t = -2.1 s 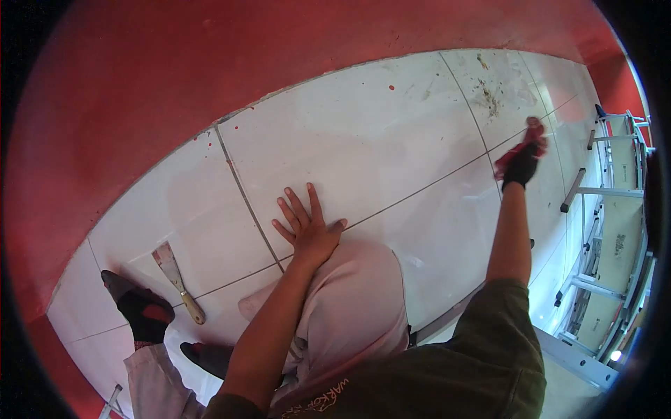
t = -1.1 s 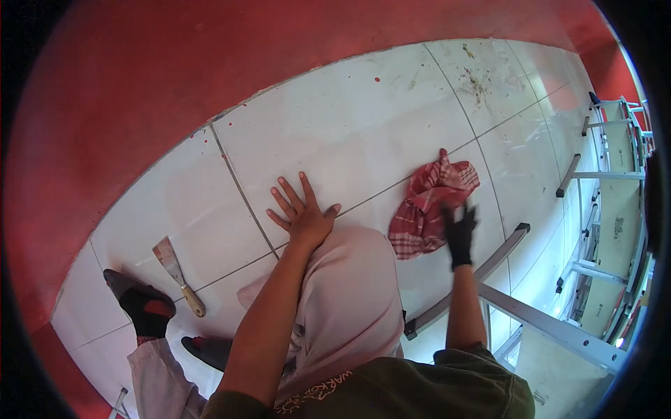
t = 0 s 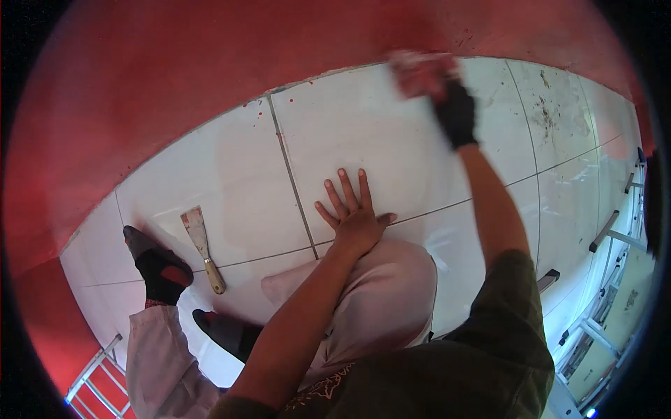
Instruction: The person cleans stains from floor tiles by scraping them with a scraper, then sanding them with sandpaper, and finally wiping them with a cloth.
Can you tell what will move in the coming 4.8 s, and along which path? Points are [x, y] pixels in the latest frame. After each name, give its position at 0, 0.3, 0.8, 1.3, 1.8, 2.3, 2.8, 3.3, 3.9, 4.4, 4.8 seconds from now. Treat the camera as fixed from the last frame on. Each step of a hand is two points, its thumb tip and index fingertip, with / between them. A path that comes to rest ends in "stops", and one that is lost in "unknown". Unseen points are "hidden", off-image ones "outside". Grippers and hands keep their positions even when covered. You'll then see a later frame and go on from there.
red checkered cloth: [421, 74] [575, 99] [452, 61] [452, 179] [614, 122] [587, 163] [473, 319] outside outside outside outside
metal scraper with wooden handle: [203, 249] [203, 249] [203, 249] [203, 249] [203, 249] [203, 249] [203, 249] [205, 249] [199, 263] [137, 321] [129, 352]
right hand: [433, 99]/[439, 87] [554, 95]/[547, 96] [457, 79]/[464, 76] [444, 204]/[457, 179] [584, 125]/[581, 120] [557, 158]/[564, 157] [466, 272]/[492, 263] [464, 278]/[480, 257] [463, 300]/[463, 277] [431, 373]/[441, 349] [422, 393]/[427, 385]

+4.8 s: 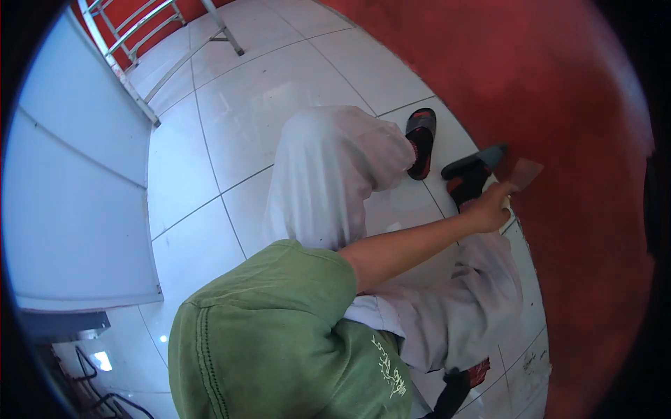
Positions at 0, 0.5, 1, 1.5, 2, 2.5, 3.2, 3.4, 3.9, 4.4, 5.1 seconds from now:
metal scraper with wooden handle: [517, 183] [530, 252] [520, 268] [487, 187] [363, 136] [325, 96] [311, 83] [274, 77] [268, 71] [265, 66] [261, 69]
left hand: [503, 211]/[513, 189] [507, 272]/[525, 253] [493, 290]/[513, 262] [270, 97]/[260, 96] [253, 152]/[231, 153] stops
right hand: [453, 374]/[451, 374] [518, 317]/[526, 308] [505, 285]/[508, 272] [483, 196]/[487, 183] [368, 143]/[366, 129] [333, 96]/[330, 94] [317, 83]/[315, 82] [278, 77]/[280, 77] [267, 70]/[268, 72] [264, 68]/[266, 70] [261, 69]/[259, 73]

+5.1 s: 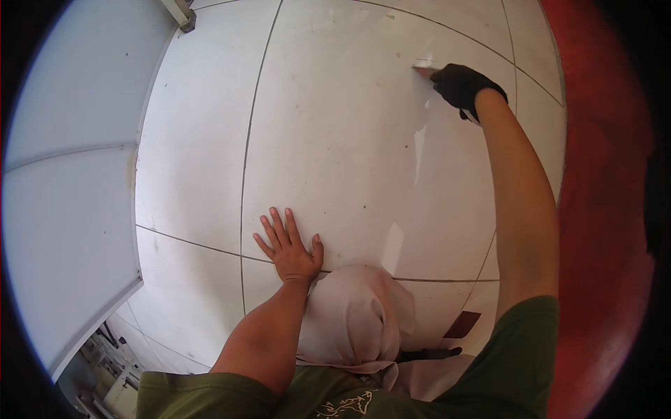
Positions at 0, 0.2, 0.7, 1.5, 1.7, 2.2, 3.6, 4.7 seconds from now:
metal scraper with wooden handle: [435, 76] [435, 68] [414, 84] [395, 45] [405, 121] [391, 93] [412, 156] [461, 239]
right hand: [436, 82]/[425, 76] [438, 81]/[433, 79] [416, 89]/[417, 91] [395, 54]/[395, 52] [410, 130]/[407, 121] [392, 109]/[388, 100] [425, 177]/[409, 153] [464, 257]/[454, 231]

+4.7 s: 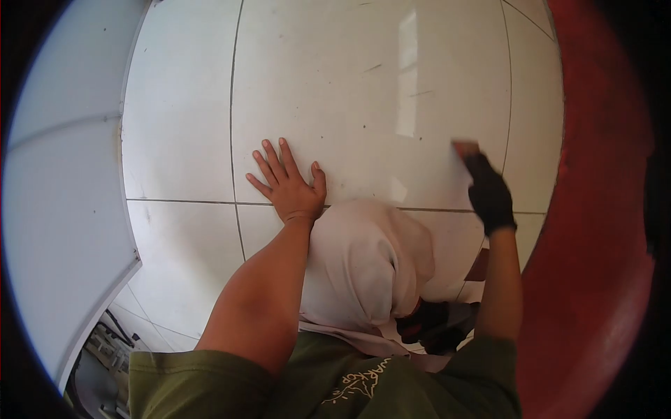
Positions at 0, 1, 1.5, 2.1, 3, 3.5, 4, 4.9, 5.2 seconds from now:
metal scraper with wooden handle: [471, 159] [371, 136] [382, 136] [357, 168] [343, 170] [484, 279] [443, 304] [451, 306] [484, 272]
dark red sandpaper sheet: [479, 265] [479, 265] [479, 265] [479, 265] [479, 265] [479, 265] [479, 265] [487, 260] [488, 207]
left hand: [313, 166]/[280, 139] [311, 163]/[281, 140] [308, 164]/[281, 140] [299, 166]/[279, 143] [297, 164]/[273, 144] [301, 161]/[276, 144] [301, 160]/[270, 145] [465, 278]/[480, 262] [488, 241]/[486, 208]
right hand: [477, 180]/[463, 150] [383, 152]/[372, 137] [389, 148]/[382, 138] [357, 171]/[347, 163] [369, 180]/[344, 169] [473, 292]/[482, 273] [435, 319]/[444, 304] [438, 316]/[451, 300] [475, 280]/[483, 264]

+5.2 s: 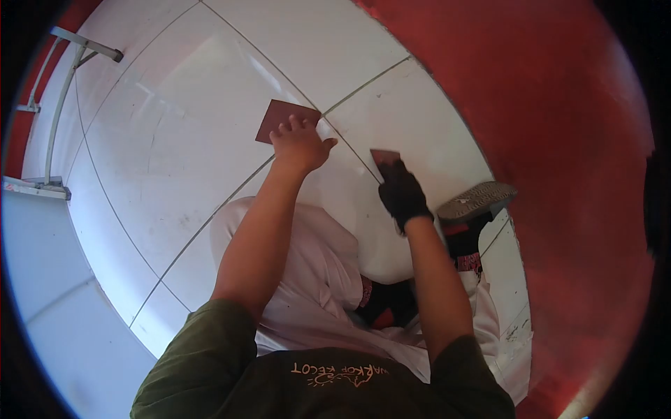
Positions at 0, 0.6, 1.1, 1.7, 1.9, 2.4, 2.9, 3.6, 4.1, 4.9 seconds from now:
metal scraper with wooden handle: [390, 169] [389, 109] [386, 109] [390, 124] [387, 124] [378, 116] [379, 113] [385, 108] [411, 95] [427, 102]
left hand: [333, 143]/[303, 124] [343, 107]/[320, 99] [345, 105]/[322, 98] [378, 118]/[370, 136] [388, 125]/[386, 152] [384, 122]/[383, 141] [390, 114]/[391, 134] [389, 100]/[396, 119] [337, 83]/[338, 93] [327, 79]/[327, 86]
right hand: [386, 185]/[382, 164] [386, 123]/[376, 108] [386, 112]/[373, 99] [380, 110]/[384, 116] [385, 116]/[383, 121] [378, 97]/[371, 103] [378, 102]/[372, 109] [385, 92]/[380, 101] [399, 91]/[395, 96] [418, 85]/[414, 84]

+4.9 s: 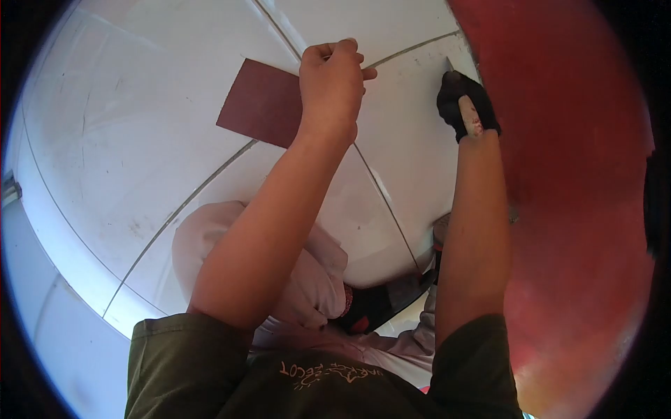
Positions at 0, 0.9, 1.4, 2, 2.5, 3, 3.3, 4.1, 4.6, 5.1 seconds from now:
metal scraper with wooden handle: [461, 93] [475, 69] [473, 62] [448, 165] [472, 144] [485, 162] [489, 159] [484, 175] [485, 176] [442, 213]
left hand: [352, 44]/[345, 50] [354, 42]/[350, 48] [358, 43]/[353, 51] [355, 42]/[348, 46] [363, 45]/[352, 48] [358, 43]/[352, 51] [358, 43]/[351, 46] [358, 46]/[351, 51] [365, 52]/[353, 54] [371, 51]/[355, 52]
right hand: [458, 69]/[452, 65] [473, 54]/[474, 54] [474, 46]/[478, 50] [450, 131]/[451, 141] [472, 122]/[469, 128] [484, 145]/[484, 149] [488, 140]/[488, 144] [485, 154]/[485, 158] [477, 164]/[475, 170] [457, 184]/[456, 190]

